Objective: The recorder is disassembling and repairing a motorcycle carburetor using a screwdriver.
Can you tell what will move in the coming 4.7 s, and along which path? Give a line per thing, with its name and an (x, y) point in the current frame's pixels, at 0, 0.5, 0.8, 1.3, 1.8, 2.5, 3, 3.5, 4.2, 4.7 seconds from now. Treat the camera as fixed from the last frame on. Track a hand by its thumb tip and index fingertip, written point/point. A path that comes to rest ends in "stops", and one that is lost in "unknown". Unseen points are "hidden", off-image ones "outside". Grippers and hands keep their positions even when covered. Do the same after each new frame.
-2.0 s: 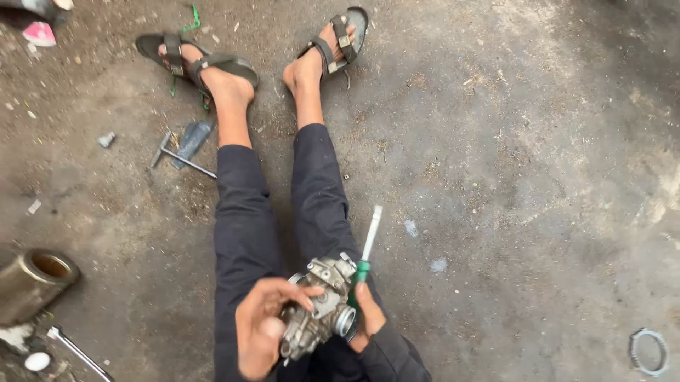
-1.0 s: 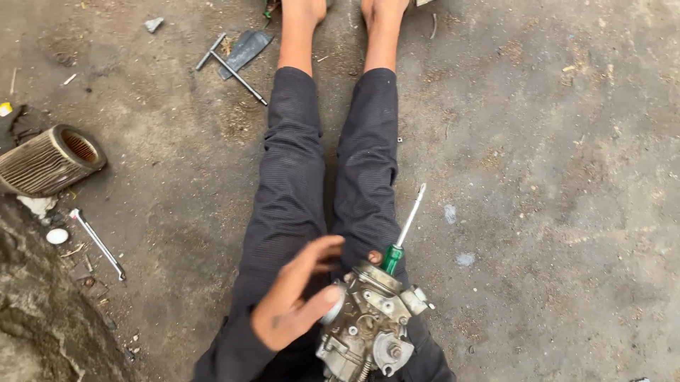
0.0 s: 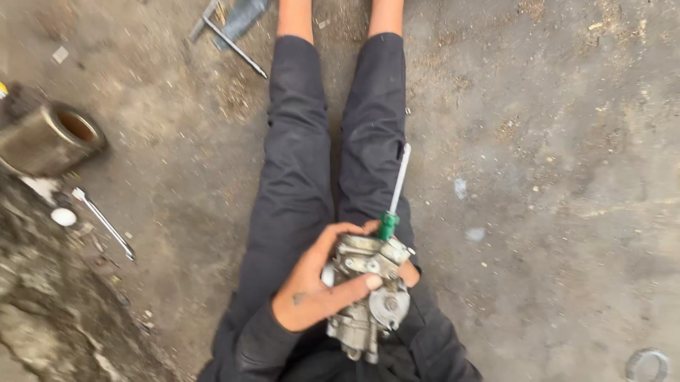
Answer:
metal motorcycle carburetor: (365, 295) (342, 298) (336, 297) (344, 296) (346, 293) (361, 219) (354, 222) (368, 230) (369, 227) (378, 228)
green-handled screwdriver: (390, 218) (384, 231) (383, 233) (382, 228) (383, 228) (439, 255) (405, 305) (407, 299) (415, 296) (426, 305)
left hand: (372, 283)/(366, 234) (349, 272)/(334, 245) (338, 268)/(330, 244) (345, 288)/(339, 249) (360, 296)/(344, 247) (373, 233)/(356, 183) (364, 242)/(355, 188) (379, 244)/(366, 190) (382, 242)/(371, 188) (385, 245)/(369, 177)
right hand: (379, 248)/(366, 230) (365, 255)/(360, 236) (361, 257)/(358, 236) (365, 249)/(357, 234) (366, 243)/(356, 233) (422, 270)/(419, 267) (413, 333)/(397, 316) (419, 318)/(396, 307) (426, 314)/(404, 313) (458, 324)/(418, 316)

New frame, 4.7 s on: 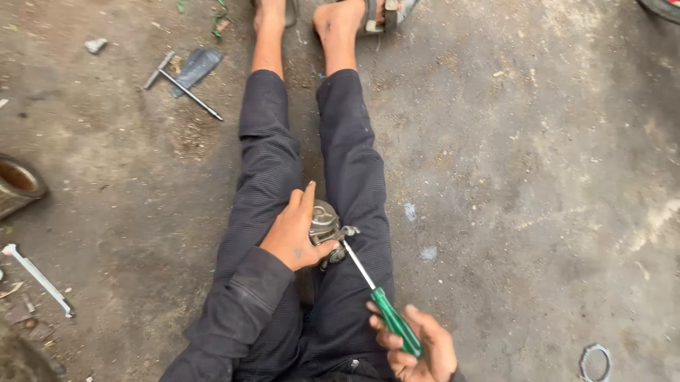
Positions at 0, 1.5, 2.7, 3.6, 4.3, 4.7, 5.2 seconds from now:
metal motorcycle carburetor: (327, 229) (325, 235) (327, 234) (330, 234) (325, 229) (320, 167) (376, 200)
green-handled screwdriver: (378, 294) (369, 312) (366, 302) (364, 297) (357, 287) (436, 270) hidden
left hand: (335, 244)/(314, 186) (329, 263)/(333, 209) (328, 261)/(339, 220) (323, 251)/(340, 219) (324, 237)/(331, 207) (319, 159)/(293, 100) (391, 172)/(343, 75)
right hand: (407, 305)/(374, 306) (381, 334)/(379, 314) (388, 311)/(363, 319) (381, 310)/(361, 315) (379, 326)/(382, 277) (485, 313)/(568, 250) unknown

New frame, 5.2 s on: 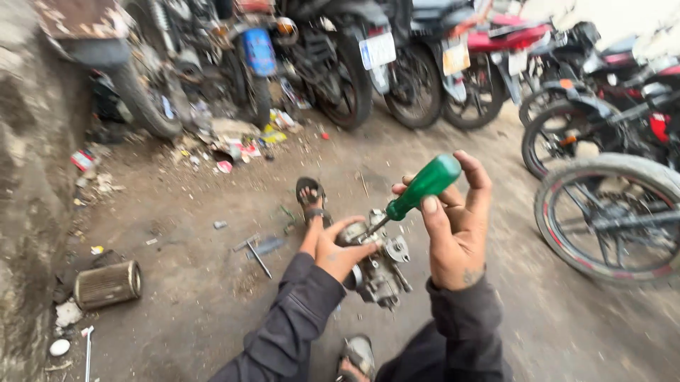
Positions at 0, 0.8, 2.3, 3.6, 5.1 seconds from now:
metal motorcycle carburetor: (374, 263) (361, 266) (339, 267) stops
green-handled screwdriver: (402, 205) (395, 203) (374, 214) (378, 225) (370, 230)
left hand: (378, 248)/(368, 222) (360, 246)/(351, 232) (342, 262)/(334, 239) (340, 260)/(329, 238) (344, 263)/(333, 242)
right hand: (422, 203)/(453, 158) (379, 214)/(384, 197) (363, 226)/(366, 211) (365, 234)/(374, 222) (358, 236)/(370, 223)

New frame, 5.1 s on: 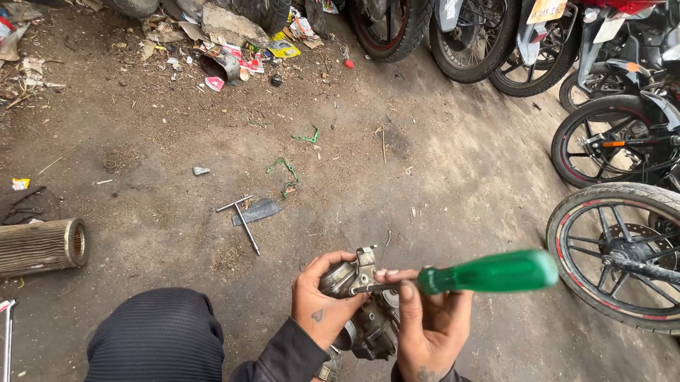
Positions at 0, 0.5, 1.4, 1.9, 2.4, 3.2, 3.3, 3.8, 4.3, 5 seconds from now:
green-handled screwdriver: (430, 280) (437, 275) (426, 258) (434, 253) stops
left hand: (368, 293)/(356, 259) (375, 294)/(361, 259) (376, 288)/(361, 257) (379, 286)/(364, 255) stops
right hand: (411, 285)/(430, 268) (405, 280)/(438, 252) (417, 273)/(413, 258) (413, 272)/(411, 256) (412, 272)/(414, 257) (420, 269)/(405, 255) (421, 270)/(402, 254) (421, 269)/(405, 255) (418, 269)/(406, 254) (423, 269)/(399, 249)

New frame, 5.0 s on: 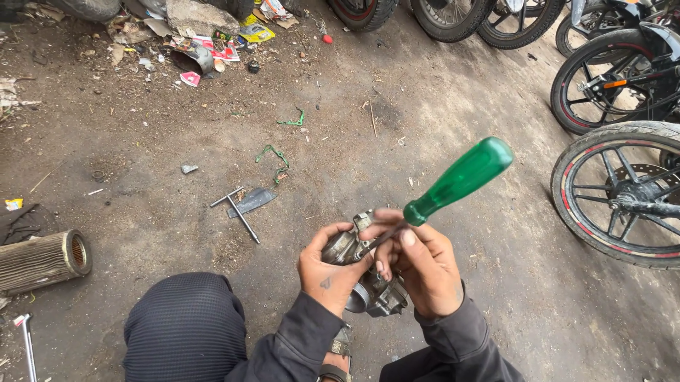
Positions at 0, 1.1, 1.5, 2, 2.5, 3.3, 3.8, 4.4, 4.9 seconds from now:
right hand: (406, 234)/(382, 217) (412, 232)/(389, 219) (409, 236)/(402, 218) (402, 237)/(393, 223) (407, 236)/(400, 202) (405, 230)/(387, 210) (411, 230)/(400, 210) (412, 229)/(399, 206) (401, 235)/(382, 217)

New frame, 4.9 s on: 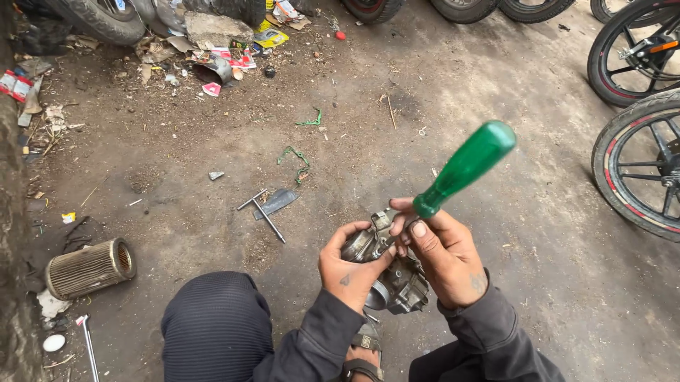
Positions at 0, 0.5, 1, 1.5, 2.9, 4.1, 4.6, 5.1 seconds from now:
green-handled screwdriver: (426, 206) (425, 208) (427, 204) (425, 199) (446, 198) (443, 191) (440, 193) (434, 191)
right hand: (416, 227)/(397, 210) (416, 228)/(409, 212) (411, 225)/(408, 208) (411, 226)/(406, 209) (423, 229)/(414, 206) (422, 219)/(413, 198) (427, 217)/(419, 202) (417, 221)/(422, 203)

